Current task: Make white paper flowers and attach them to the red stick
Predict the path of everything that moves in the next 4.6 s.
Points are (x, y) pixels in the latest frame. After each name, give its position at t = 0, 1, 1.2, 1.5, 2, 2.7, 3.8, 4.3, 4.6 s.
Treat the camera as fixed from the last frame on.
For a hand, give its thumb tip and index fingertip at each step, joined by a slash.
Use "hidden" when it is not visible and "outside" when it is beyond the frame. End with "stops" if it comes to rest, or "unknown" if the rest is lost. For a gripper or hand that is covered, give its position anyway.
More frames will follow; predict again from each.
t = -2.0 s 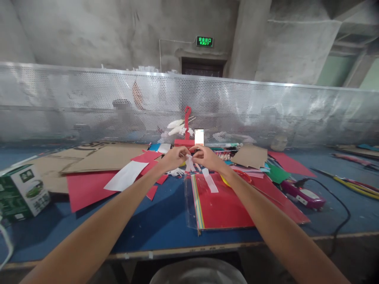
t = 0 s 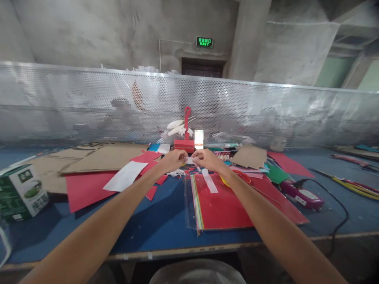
right hand: (193, 161)/(192, 160) (192, 162)/(191, 162) (191, 161)/(191, 161) (191, 159)/(191, 160) (192, 157)/(191, 159) (192, 154)/(193, 161) (191, 153)/(198, 164) (191, 158)/(191, 159) (191, 159)/(192, 161)

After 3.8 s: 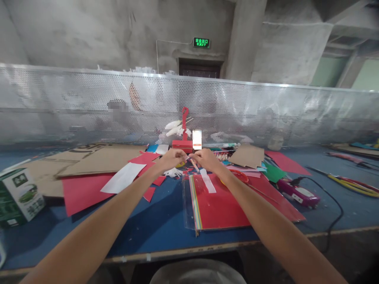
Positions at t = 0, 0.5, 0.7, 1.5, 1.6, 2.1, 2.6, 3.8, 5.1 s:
left hand: (188, 158)/(187, 161) (187, 160)/(186, 161) (184, 161)/(186, 162) (186, 158)/(184, 161) (186, 159)/(184, 161) (185, 161)/(184, 163) (186, 158)/(185, 160) (185, 158)/(183, 160) (171, 166)/(176, 165)
right hand: (189, 154)/(196, 165) (189, 159)/(189, 160) (188, 159)/(190, 161) (191, 157)/(192, 158) (191, 157)/(192, 160) (189, 159)/(190, 159) (190, 155)/(193, 164) (190, 157)/(193, 168) (206, 175)/(200, 169)

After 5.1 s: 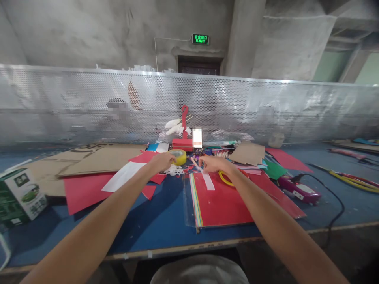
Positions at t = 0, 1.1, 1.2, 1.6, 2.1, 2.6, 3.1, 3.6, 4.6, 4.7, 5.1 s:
white paper strip: (208, 180) (189, 160) (190, 160) (189, 161) (191, 158) (192, 158) (192, 159) (193, 159) (192, 156) (192, 156) (194, 154)
left hand: (171, 164)/(176, 164) (191, 158)/(190, 151) (191, 159)/(190, 152) (192, 160)/(190, 153) (193, 161)/(190, 155) (194, 160)/(191, 154) (195, 160)/(191, 154) (195, 161)/(191, 154) (195, 156)/(190, 162) (195, 157)/(190, 161) (195, 155)/(193, 158)
right hand: (206, 174)/(201, 168) (193, 153)/(195, 147) (194, 153)/(195, 147) (193, 153)/(194, 147) (194, 151)/(196, 143) (193, 152)/(194, 144) (193, 152)/(194, 145) (194, 151)/(195, 144) (196, 153)/(195, 144) (196, 154)/(195, 145) (197, 153)/(198, 148)

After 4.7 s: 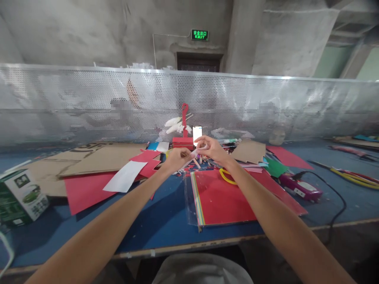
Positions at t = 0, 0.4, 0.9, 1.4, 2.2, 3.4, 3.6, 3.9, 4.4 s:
white paper strip: (193, 155) (194, 152) (195, 150) (195, 154) (191, 158) (197, 153) (196, 154) (194, 155) (186, 157)
left hand: (196, 156)/(191, 160) (196, 153)/(194, 156) (193, 151)/(193, 152) (193, 154)/(192, 158) (191, 159)/(188, 162) (195, 163)/(194, 156) (194, 162)/(197, 156) (192, 159)/(194, 157) (190, 152)/(188, 150)
right hand: (197, 152)/(196, 143) (198, 152)/(199, 147) (198, 150)/(199, 146) (198, 147)/(197, 146) (192, 159)/(191, 160) (195, 150)/(198, 153) (195, 152)/(197, 153) (197, 154)/(193, 146) (191, 159)/(188, 148)

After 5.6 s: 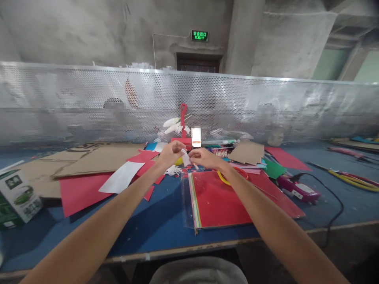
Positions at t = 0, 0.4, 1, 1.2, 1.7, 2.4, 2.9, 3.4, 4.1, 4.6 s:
left hand: (185, 153)/(185, 149) (186, 156)/(186, 150) (184, 161)/(188, 158) (183, 162)/(186, 162) (185, 160)/(184, 164) (187, 160)/(184, 163) (189, 158)/(187, 161) stops
right hand: (189, 161)/(187, 160) (185, 159)/(190, 162) (189, 160)/(188, 162) (190, 162)/(189, 162) (191, 163)/(189, 159) (189, 160)/(188, 160) (189, 156)/(189, 158) (189, 156)/(189, 158) (190, 154)/(190, 155) (190, 148)/(196, 162)

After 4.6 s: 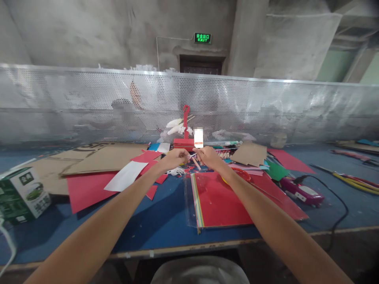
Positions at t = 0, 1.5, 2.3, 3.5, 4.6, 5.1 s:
white paper sheet: (127, 176) (127, 176) (127, 176) (127, 176) (129, 176) (141, 155)
left hand: (191, 159)/(189, 160) (191, 158)/(188, 161) (190, 157)/(188, 160) (175, 162)/(175, 162) (135, 166)/(133, 161) (149, 143)/(149, 143)
right hand: (193, 149)/(199, 162) (191, 158)/(191, 160) (193, 150)/(198, 159) (193, 151)/(201, 162) (193, 155)/(200, 163) (192, 155)/(197, 162)

